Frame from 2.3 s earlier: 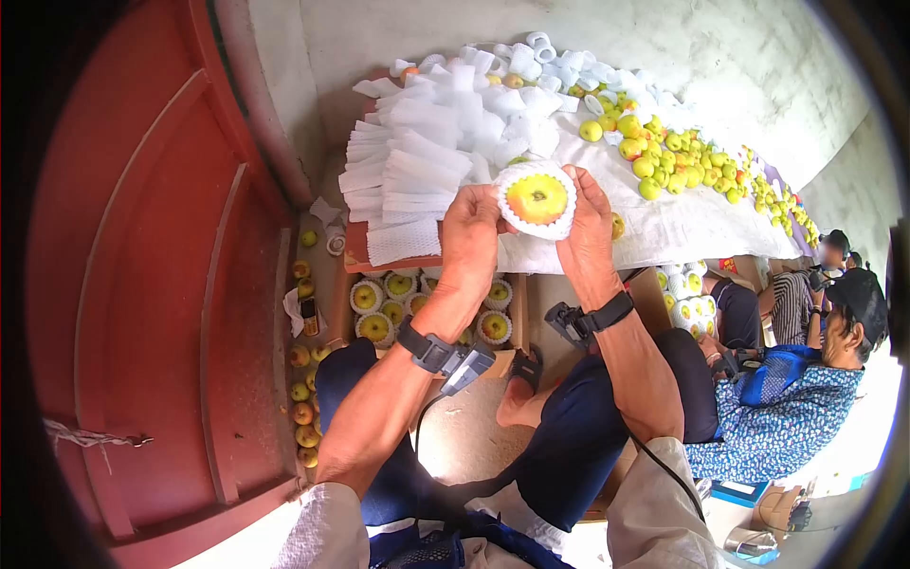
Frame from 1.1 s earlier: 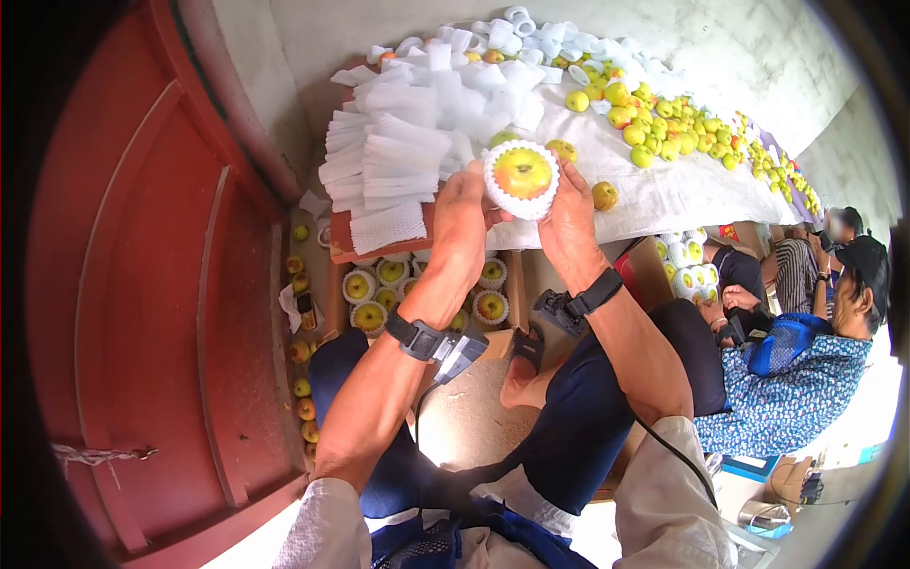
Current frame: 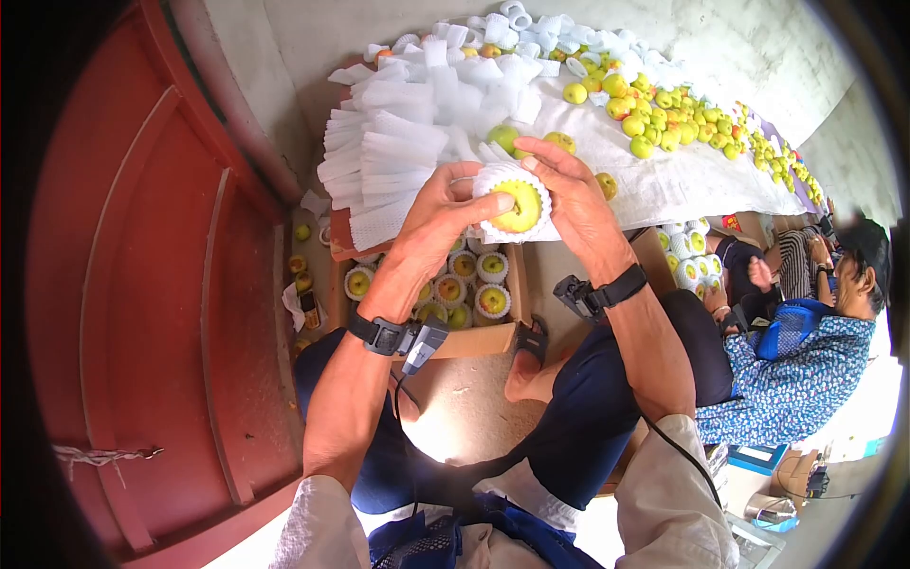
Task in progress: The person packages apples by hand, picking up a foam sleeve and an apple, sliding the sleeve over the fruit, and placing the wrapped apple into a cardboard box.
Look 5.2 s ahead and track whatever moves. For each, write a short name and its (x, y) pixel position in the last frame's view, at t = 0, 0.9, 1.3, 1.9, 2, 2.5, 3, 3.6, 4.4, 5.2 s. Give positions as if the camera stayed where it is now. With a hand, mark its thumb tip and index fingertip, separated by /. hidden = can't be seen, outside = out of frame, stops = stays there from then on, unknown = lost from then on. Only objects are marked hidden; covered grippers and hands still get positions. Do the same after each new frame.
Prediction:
yellow-green apple in white foam net: (512, 203) (509, 206) (484, 202) (502, 187) (506, 188) (466, 307) (467, 314) (479, 310) (464, 312) (459, 316)
left hand: (507, 198)/(482, 171) (497, 192)/(479, 182) (483, 183)/(466, 182) (454, 180)/(467, 174) (462, 194)/(474, 179) (344, 177)/(359, 169) (314, 180)/(329, 169) (328, 139)/(345, 129) (312, 139)/(330, 127) unknown
right hand: (529, 160)/(516, 146) (532, 163)/(523, 153) (492, 243)/(484, 163) (541, 190)/(507, 159) (544, 187)/(507, 163) (489, 308)/(464, 275) (464, 319)/(471, 297) (481, 321)/(475, 292) (472, 318)/(454, 299) (471, 313)/(455, 301)

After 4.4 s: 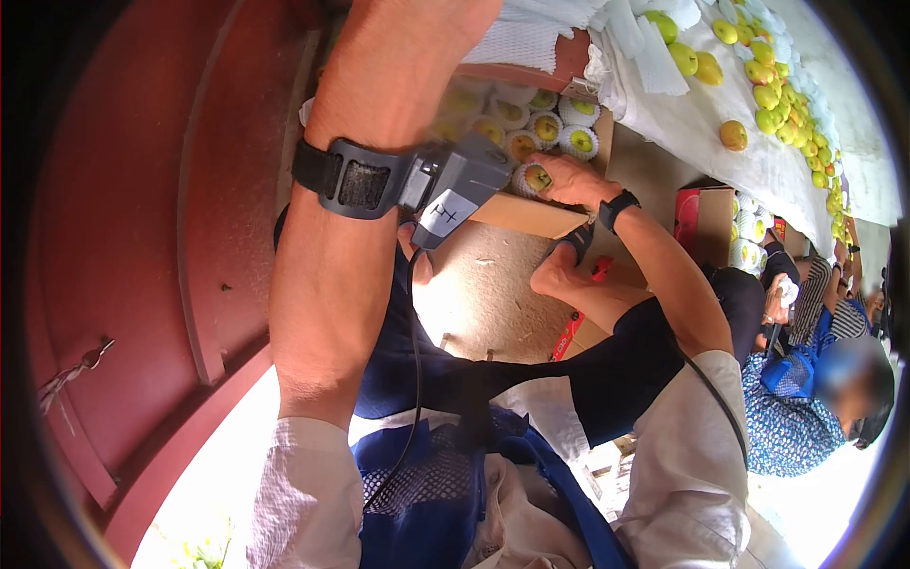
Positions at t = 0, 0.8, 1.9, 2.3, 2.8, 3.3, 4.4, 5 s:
white foam net sleeve: hidden hidden (651, 56) (627, 31) (690, 17) (700, 15) (685, 26) (695, 30)
right hand: (543, 190)/(526, 159) (543, 184)/(526, 162) (667, 84)/(662, 84) (638, 46)/(642, 37) (704, 44)/(698, 42) (695, 39)/(679, 25) (719, 59)/(693, 40) (725, 60)/(707, 37)

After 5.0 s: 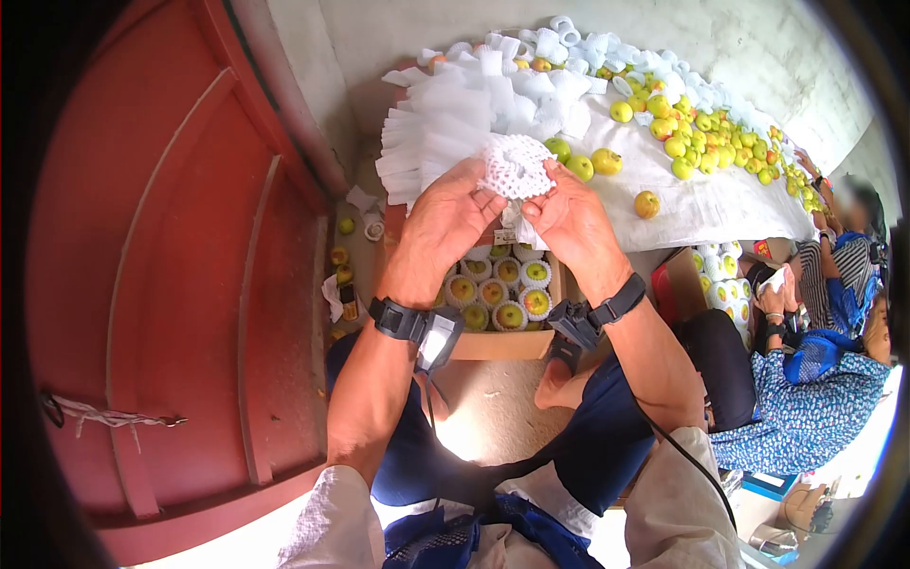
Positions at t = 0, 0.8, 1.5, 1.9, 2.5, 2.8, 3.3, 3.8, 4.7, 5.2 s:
white foam net sleeve: (516, 166) (506, 186) (492, 175) (484, 175) (484, 181) (479, 173) (498, 182) (510, 178) (512, 181) (531, 198)
left hand: (473, 162)/(486, 155) (466, 157)/(487, 154) (462, 156)/(486, 152) (458, 150)/(481, 148) (465, 155)/(480, 155) (452, 146)/(458, 156) (477, 155)/(479, 164) (469, 157)/(491, 162) (483, 173)/(504, 172) (494, 175)/(517, 178)
right hand: (551, 167)/(539, 159) (545, 168)/(516, 166) (521, 167)/(508, 169) (514, 176)/(508, 181) (517, 177)/(511, 174) (515, 178)/(517, 170) (511, 188)/(508, 179) (541, 177)/(525, 163) (554, 172)/(525, 153) (552, 173)/(529, 158)

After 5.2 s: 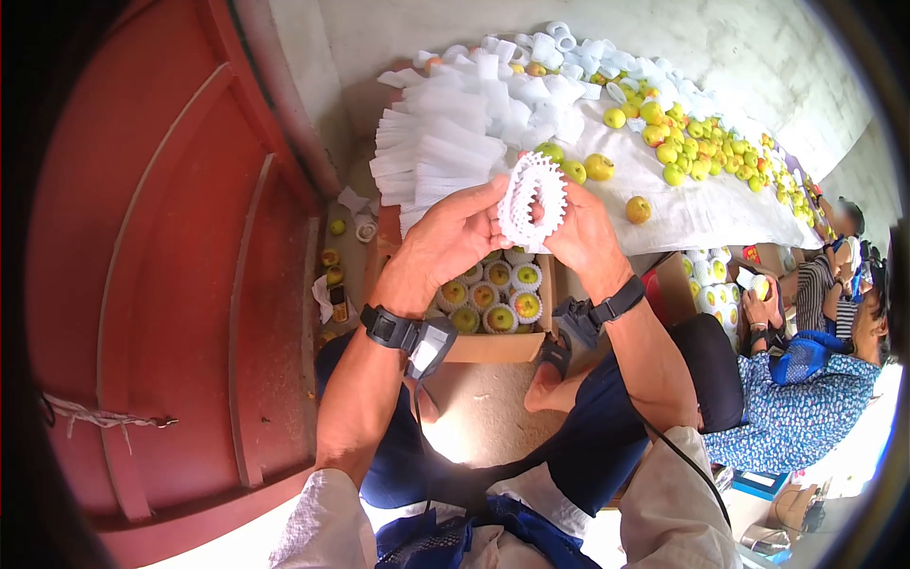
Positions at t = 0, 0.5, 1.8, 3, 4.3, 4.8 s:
white foam net sleeve: (532, 201) (540, 201) (537, 204) (510, 192) (517, 195) (521, 192)
left hand: (497, 177)/(518, 181) (525, 200)/(542, 187) (507, 184)/(523, 187) (491, 177)/(503, 191) (510, 195)/(506, 202) (513, 201)/(508, 196)
right hand: (552, 177)/(529, 162) (546, 182)/(520, 171) (545, 185)/(529, 165) (518, 202)/(523, 195) (532, 189)/(527, 187) (538, 189)/(531, 187)

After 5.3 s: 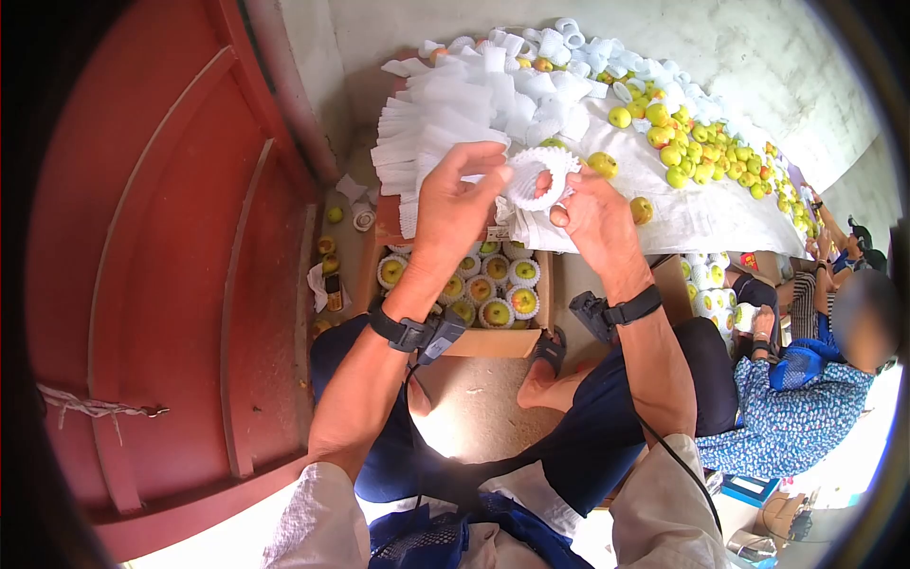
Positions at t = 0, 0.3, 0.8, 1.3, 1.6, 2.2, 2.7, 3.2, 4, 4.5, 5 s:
white foam net sleeve: (542, 178) (523, 194) (546, 203) (560, 226) (570, 231) (535, 183) (527, 179) (523, 177) (532, 179) (533, 168) (531, 175)
yellow apple with red blush: (641, 211) (641, 211) (641, 211) (641, 211) (641, 211) (641, 209) (625, 189) (568, 181) (564, 179) (558, 180) (556, 185)
left hand: (504, 168)/(504, 152) (502, 182)/(498, 167) (527, 191)/(525, 187) (537, 190)/(549, 198) (553, 198)/(562, 203) (508, 160)/(518, 162) (501, 159)/(503, 156) (500, 157)/(505, 155) (518, 167)/(524, 167) (527, 177)/(520, 164) (517, 179)/(515, 174)
right hand: (573, 176)/(553, 163) (551, 188)/(533, 180) (566, 193)/(554, 189) (587, 211)/(561, 207) (594, 213)/(571, 212) (647, 204)/(657, 196) (628, 201)/(632, 186) (578, 206)/(570, 163) (565, 205)/(567, 155) (553, 209)/(569, 160) (553, 211)/(566, 165)

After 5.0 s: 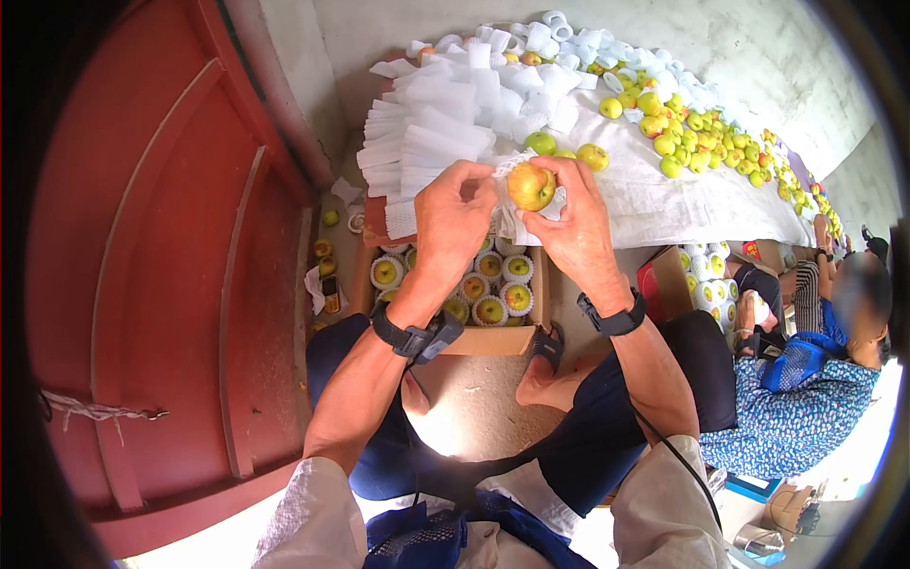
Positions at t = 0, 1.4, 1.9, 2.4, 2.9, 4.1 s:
white foam net sleeve: (503, 178) (504, 179) (504, 190) (505, 172) (503, 161) (498, 160)
yellow apple with red blush: (530, 186) (512, 193) (510, 198) (501, 179) (502, 168) (497, 168)
left hand: (490, 182)/(489, 176) (516, 210)/(498, 161) (513, 215)/(503, 173) (504, 186)/(485, 156) (504, 175)/(477, 148) (499, 189)/(471, 155)
right hand: (528, 214)/(538, 166) (535, 187)/(529, 166) (539, 184)/(531, 172) (539, 179)/(541, 159) (521, 189)/(537, 163) (518, 185)/(531, 165)

